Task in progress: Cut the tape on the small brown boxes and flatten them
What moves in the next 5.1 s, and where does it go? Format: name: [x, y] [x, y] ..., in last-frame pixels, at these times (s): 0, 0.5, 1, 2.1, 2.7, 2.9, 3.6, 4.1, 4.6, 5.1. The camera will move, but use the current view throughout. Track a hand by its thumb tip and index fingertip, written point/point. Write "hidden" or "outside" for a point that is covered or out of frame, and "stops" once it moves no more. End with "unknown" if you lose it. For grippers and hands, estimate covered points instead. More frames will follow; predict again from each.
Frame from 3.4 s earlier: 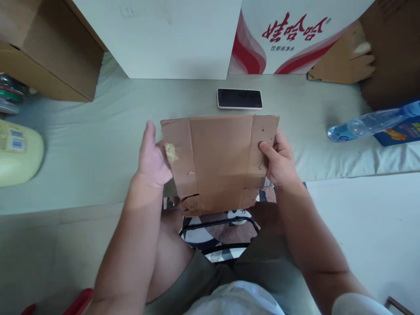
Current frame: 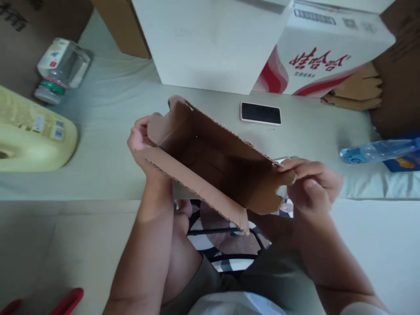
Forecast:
small brown cardboard box: [213, 166] [227, 159] [225, 156] [228, 159] [211, 137] [222, 121] [243, 135] [231, 141] [228, 138] [247, 144]
white utility knife: [273, 164] [273, 164] [273, 164] [273, 164] [273, 164] [273, 164] [273, 164] [273, 164] [273, 164] [361, 140]
right hand: [302, 179]/[292, 176] [290, 189]/[285, 177] [264, 181]/[295, 154] [273, 191]/[258, 172] [264, 169]/[247, 159] [266, 181]/[247, 162] [278, 180]/[269, 160] [265, 186]/[259, 168] [280, 169]/[273, 164] [361, 147]/[358, 133]

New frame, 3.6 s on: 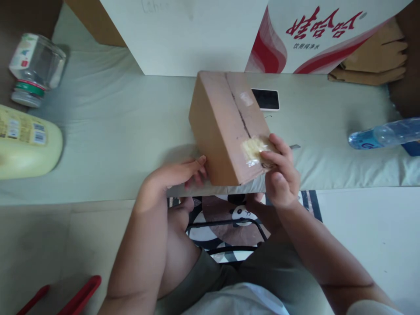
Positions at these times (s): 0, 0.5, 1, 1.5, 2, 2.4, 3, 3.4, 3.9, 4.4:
small brown cardboard box: [230, 127] [215, 135] [216, 132] [230, 138] stops
white utility knife: [295, 147] [295, 147] [273, 157] [376, 127] [346, 153] [335, 162] [343, 159] [342, 162] [342, 158] [341, 157]
left hand: [209, 155]/[204, 177] [192, 141]/[176, 103] [192, 136]/[177, 102] [219, 171]/[233, 151] [228, 180]/[244, 165] stops
right hand: [268, 177]/[258, 154] [254, 183]/[247, 164] [277, 161]/[270, 156] [368, 133]/[365, 115] [336, 162]/[333, 144] [309, 169]/[302, 156] [310, 170]/[297, 149] [302, 173]/[290, 152] [318, 171]/[301, 148] [332, 169]/[310, 146]

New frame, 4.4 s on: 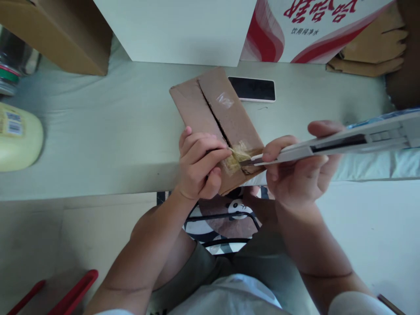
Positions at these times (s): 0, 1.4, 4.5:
small brown cardboard box: [218, 127] [200, 105] [191, 123]
white utility knife: [335, 144] [259, 143] hidden
left hand: [216, 170]/[234, 156] [182, 148]/[162, 128] [114, 114]/[129, 112]
right hand: [324, 156]/[303, 133] [259, 144]/[254, 136] [267, 134]/[262, 146]

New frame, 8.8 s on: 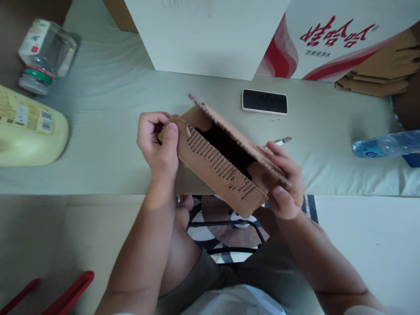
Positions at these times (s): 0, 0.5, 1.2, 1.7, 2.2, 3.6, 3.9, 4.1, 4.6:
small brown cardboard box: [222, 159] [215, 160] [219, 162] [220, 162] [219, 162] [243, 105] [252, 111] [247, 130] [217, 151]
left hand: [174, 123]/[169, 126] [176, 123]/[174, 124] [182, 123]/[191, 119] [177, 122]/[188, 121] [181, 126]/[191, 120] [187, 117]/[195, 136] [199, 124]/[205, 157] [212, 149]/[207, 170] [193, 129]/[176, 99]
right hand: [271, 187]/[275, 159] [259, 179]/[249, 173] [260, 181]/[248, 176] [262, 183]/[249, 174] [260, 182]/[248, 176] [255, 176]/[264, 135] [267, 172]/[268, 137] [271, 166]/[262, 145] [253, 177]/[240, 154]

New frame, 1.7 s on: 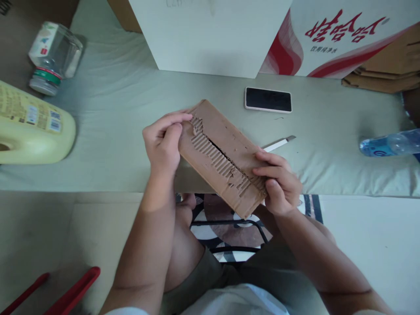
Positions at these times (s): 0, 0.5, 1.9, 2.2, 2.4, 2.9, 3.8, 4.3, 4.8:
small brown cardboard box: [223, 158] [223, 160] [240, 104] [248, 109] [245, 128] [218, 148] stops
white utility knife: [277, 144] [277, 144] [277, 144] [277, 144] [277, 144] [277, 144] [276, 145] [330, 127] hidden
left hand: [180, 120]/[191, 119] [184, 124]/[194, 118] [190, 115]/[198, 135] [202, 122]/[207, 155] [215, 147]/[210, 168] [196, 127]/[179, 97] [197, 126]/[183, 108] stops
right hand: [265, 181]/[252, 173] [263, 180]/[251, 174] [258, 174]/[268, 133] [270, 171]/[272, 135] [275, 164]/[266, 143] [257, 175]/[243, 152] [259, 156]/[259, 151] [314, 160]/[324, 159] unknown

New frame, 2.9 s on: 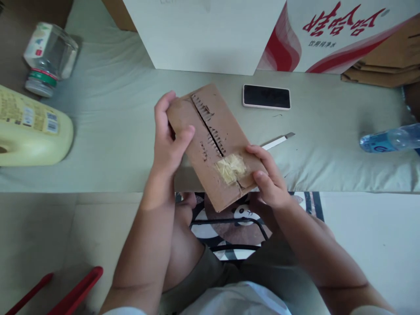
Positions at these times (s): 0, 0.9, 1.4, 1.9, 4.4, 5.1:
small brown cardboard box: [215, 146] [217, 147] [218, 146] [217, 146] [190, 147] [213, 142]
white utility knife: [276, 142] [276, 143] [329, 124] hidden [276, 142] [276, 142]
left hand: [192, 126]/[175, 95] [193, 124]/[179, 106] [192, 124]/[179, 107] [192, 124]/[179, 109] [132, 114]/[145, 124] unknown
right hand: [254, 173]/[241, 150] [258, 154]/[258, 149] [312, 157]/[322, 155] unknown

